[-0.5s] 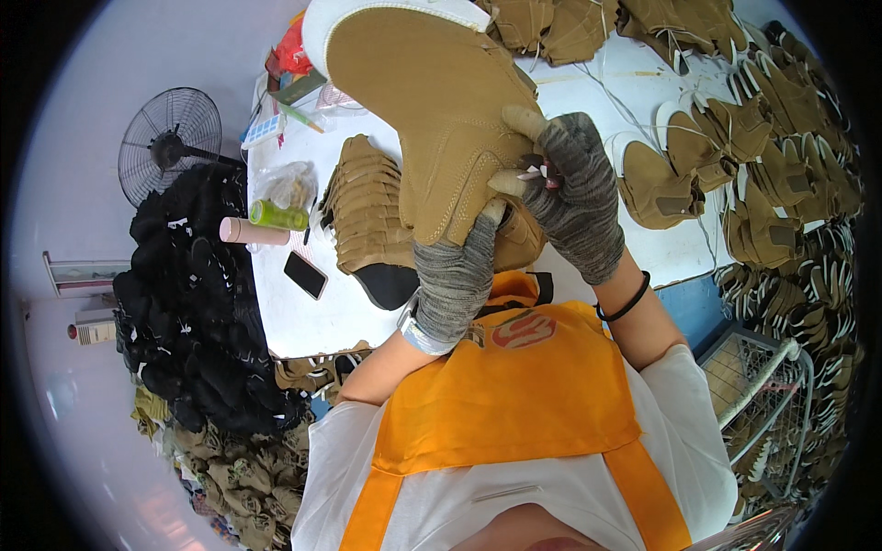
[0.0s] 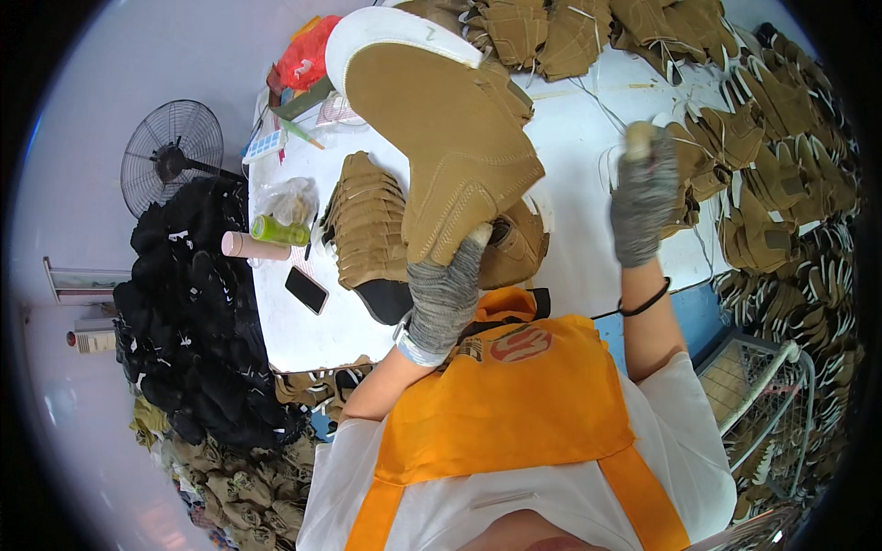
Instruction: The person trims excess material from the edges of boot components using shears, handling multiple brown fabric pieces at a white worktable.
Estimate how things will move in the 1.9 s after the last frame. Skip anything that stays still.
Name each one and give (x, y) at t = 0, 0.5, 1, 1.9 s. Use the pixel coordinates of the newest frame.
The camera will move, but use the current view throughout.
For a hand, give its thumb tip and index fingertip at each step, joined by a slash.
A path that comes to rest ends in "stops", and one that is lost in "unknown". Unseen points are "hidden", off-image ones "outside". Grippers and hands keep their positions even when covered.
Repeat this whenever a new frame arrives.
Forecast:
brown boot upper with white toe edging: (441, 127) (476, 131) (513, 144) (476, 183)
small thread shears: (555, 169) (570, 152) (584, 148) (535, 159)
left hand: (488, 234)/(475, 207) (509, 251)/(501, 226) (409, 254)/(387, 187) (402, 194)/(448, 182)
right hand: (628, 143)/(625, 136) (539, 163)/(541, 153) (567, 156)/(547, 149) (524, 164)/(517, 178)

